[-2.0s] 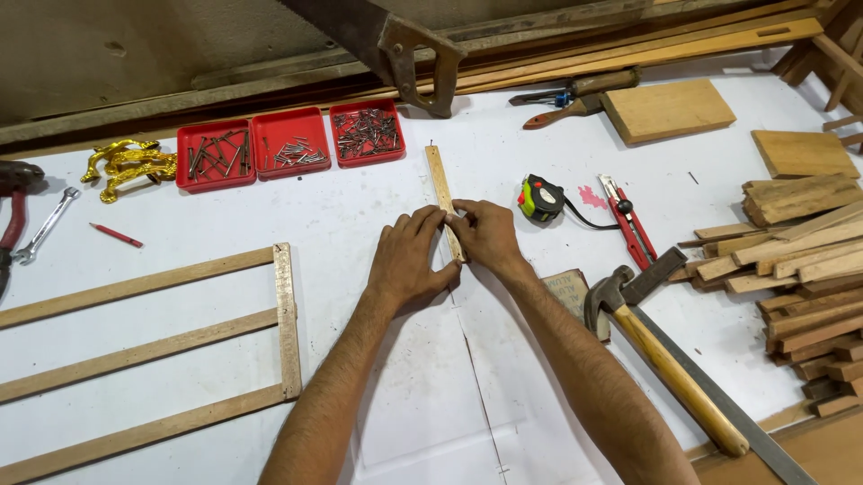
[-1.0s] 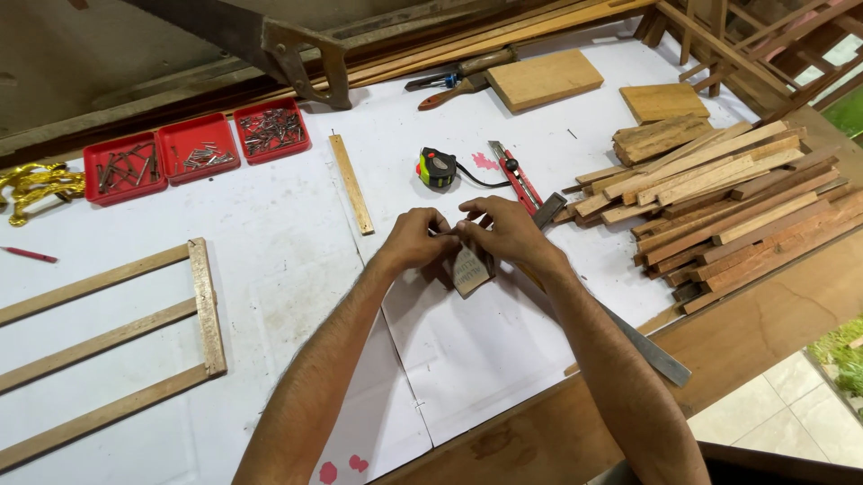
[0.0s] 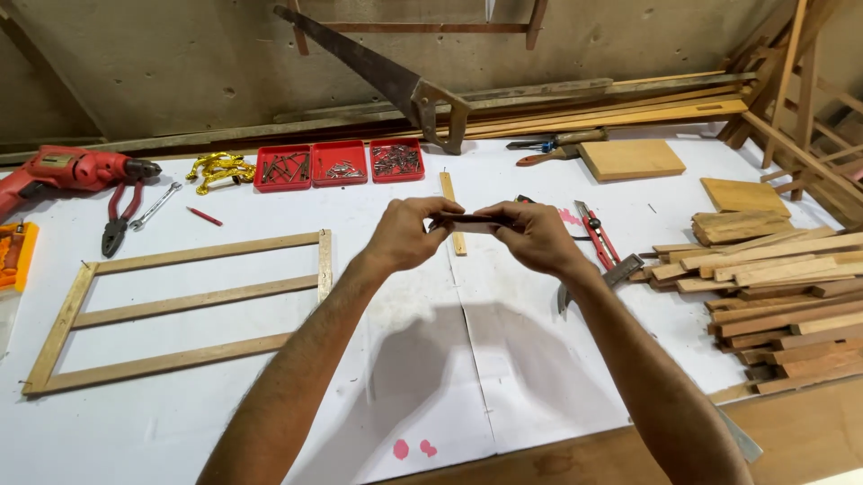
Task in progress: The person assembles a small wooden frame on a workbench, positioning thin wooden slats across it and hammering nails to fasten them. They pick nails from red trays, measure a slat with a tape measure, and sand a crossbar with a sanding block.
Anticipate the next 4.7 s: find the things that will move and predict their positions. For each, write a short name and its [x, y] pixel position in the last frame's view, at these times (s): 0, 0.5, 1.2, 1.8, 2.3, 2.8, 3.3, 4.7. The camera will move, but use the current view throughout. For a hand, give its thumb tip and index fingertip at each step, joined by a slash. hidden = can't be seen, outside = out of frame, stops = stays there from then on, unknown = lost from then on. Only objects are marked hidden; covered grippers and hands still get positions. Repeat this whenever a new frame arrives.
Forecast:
folded sandpaper piece: [468, 220] [451, 245] [447, 227] [457, 267] [448, 228] [455, 264] [448, 224] [512, 273]
left hand: [451, 226]/[461, 211] [433, 257]/[446, 230] [433, 226]/[440, 206] [440, 269]/[447, 243] [433, 227]/[440, 205] [438, 265]/[445, 238] [434, 223]/[440, 200] [462, 241]/[445, 232]
right hand: [493, 230]/[479, 216] [472, 246]/[455, 225] [463, 226]/[451, 208] [470, 266]/[458, 244] [459, 224]/[451, 207] [468, 261]/[456, 241] [462, 220]/[450, 201] [524, 247]/[526, 238]

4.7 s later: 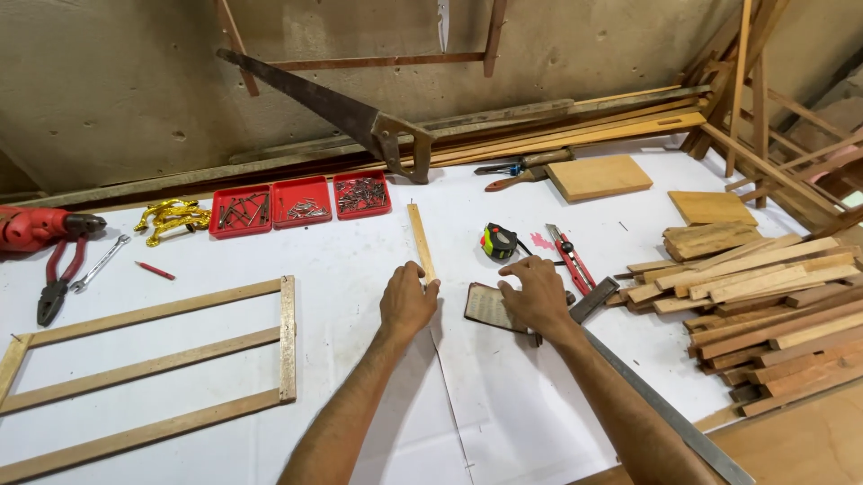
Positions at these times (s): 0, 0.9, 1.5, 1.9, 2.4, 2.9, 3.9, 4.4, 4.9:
short wooden slat: [422, 249] [422, 249] [244, 306] [214, 352] [236, 349] [236, 349] [373, 328] stops
wooden slat frame: [148, 360] [148, 360] [148, 360] [148, 360] [133, 372] [213, 360] [285, 341] stops
left hand: [438, 284]/[419, 275] [419, 300]/[393, 302] [223, 341]/[217, 341] [194, 350]/[191, 336] [200, 360]/[201, 343] [276, 350]/[276, 335] [363, 360]/[354, 316] [357, 331]/[354, 318] [358, 327]/[355, 316]
right hand: [501, 286]/[503, 275] [441, 242]/[427, 241] [254, 292]/[255, 296] [214, 347]/[225, 342] [261, 345]/[284, 303] [337, 335]/[352, 298] [373, 359]/[376, 306] [366, 356]/[370, 303] [365, 354]/[371, 301]

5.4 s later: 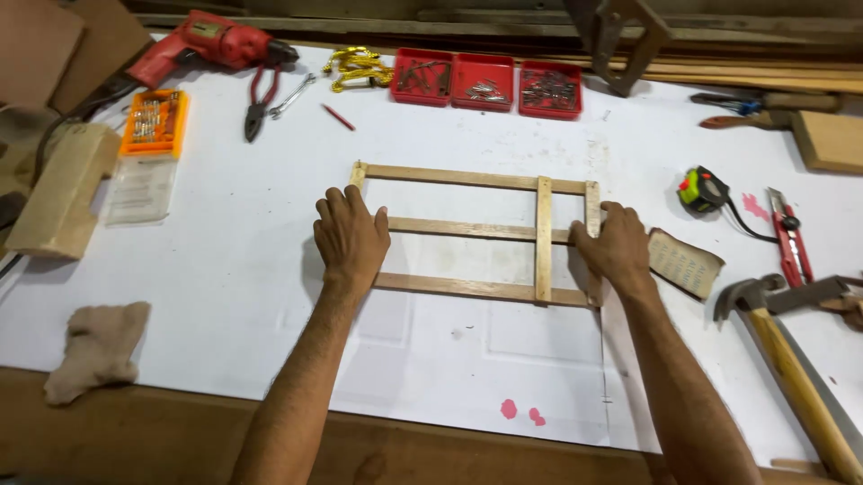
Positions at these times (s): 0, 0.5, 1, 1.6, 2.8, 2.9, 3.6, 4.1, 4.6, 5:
left hand: [382, 215]/[354, 198] [354, 222]/[333, 225] [357, 228]/[338, 234] [538, 255]/[535, 196] [539, 262]/[543, 209] [542, 259]/[545, 208] [526, 204]/[519, 177] [521, 134]/[516, 120] [530, 110]/[538, 101] [532, 108]/[538, 105]
right hand: [575, 227]/[606, 208] [583, 221]/[601, 211] [586, 225]/[604, 213] [583, 237]/[604, 211] [577, 241]/[602, 216] [577, 240]/[602, 215] [597, 228]/[617, 199] [586, 147]/[593, 138] [571, 118]/[574, 116] [576, 119]/[579, 115]

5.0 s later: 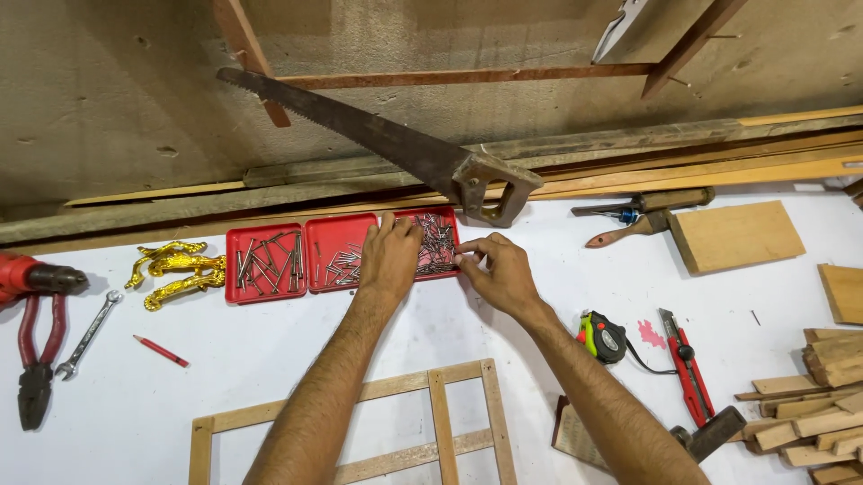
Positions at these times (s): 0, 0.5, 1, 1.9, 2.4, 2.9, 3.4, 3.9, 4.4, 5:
claw hammer with wooden handle: [675, 433] [675, 433] [675, 433] [675, 433] [675, 433] [675, 433] [675, 433] [675, 433] [689, 480] [689, 445]
left hand: [406, 247]/[413, 238] [400, 242]/[406, 234] [419, 241]/[418, 227] [421, 243]/[428, 236] [420, 238]/[420, 236] [452, 253]/[453, 249] [563, 438]/[568, 414] outside [660, 432]/[658, 427] [624, 468]/[619, 443]
right hand: [457, 262]/[459, 252] [467, 269]/[466, 256] [466, 276]/[465, 263] [455, 265]/[454, 256] [453, 265]/[451, 255] [474, 269]/[459, 265] [571, 460]/[556, 449] outside outside/[694, 473] outside

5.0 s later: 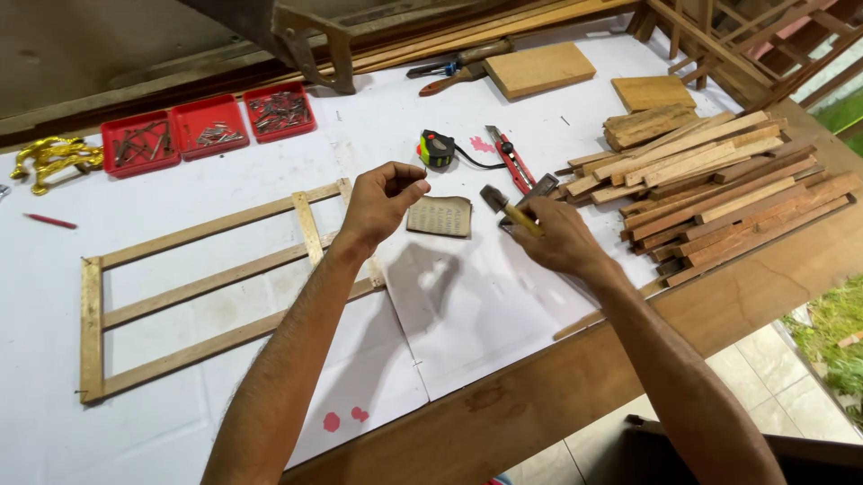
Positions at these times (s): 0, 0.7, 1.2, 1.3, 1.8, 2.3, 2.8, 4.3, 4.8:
claw hammer with wooden handle: [526, 222] [427, 182] [409, 195] [404, 199] [359, 225] [366, 268] [348, 250] [348, 215] [358, 219]
left hand: [426, 185]/[425, 176] [229, 240]/[237, 241] [258, 210]/[260, 200] [266, 201]/[265, 192] [279, 186]/[277, 181] [291, 189]/[293, 189] [298, 191]/[297, 190] [303, 202]/[300, 201] [302, 200]/[298, 198]
right hand: [519, 233]/[524, 224] [391, 167]/[385, 173] [368, 177]/[368, 183] [361, 182]/[363, 187] [326, 220]/[333, 221] [330, 271]/[331, 245] [321, 252]/[323, 245] [317, 201]/[325, 203] [326, 199]/[334, 206]

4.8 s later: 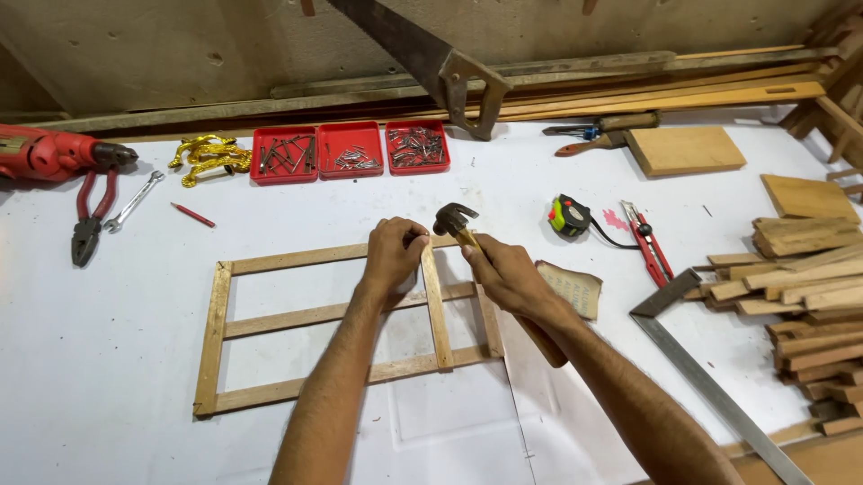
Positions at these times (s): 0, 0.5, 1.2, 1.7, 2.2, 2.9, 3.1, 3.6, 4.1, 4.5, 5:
short wooden slat: [436, 304] [436, 304] [436, 304] [436, 304] [436, 304] [436, 304] [424, 276] stops
wooden slat frame: [351, 310] [351, 310] [351, 310] [351, 310] [355, 303] [347, 283] stops
claw hammer with wooden handle: [491, 273] [600, 285] [647, 290] [665, 324] stops
left hand: [426, 238]/[422, 235] [496, 239]/[492, 221] [592, 269]/[596, 250] [471, 270]/[471, 246] [374, 307]/[368, 294] [410, 309]/[396, 268] [434, 332]/[414, 267] [438, 334]/[413, 273] [434, 335]/[413, 272] [431, 338]/[419, 273] [421, 348]/[419, 276]
right hand: [467, 248]/[466, 254] [581, 267]/[580, 255] [626, 280]/[636, 262] [519, 288]/[530, 272] [478, 309]/[490, 287] [466, 286]/[486, 257] [439, 323]/[439, 286] [439, 327]/[437, 299] [438, 316]/[438, 283] stops

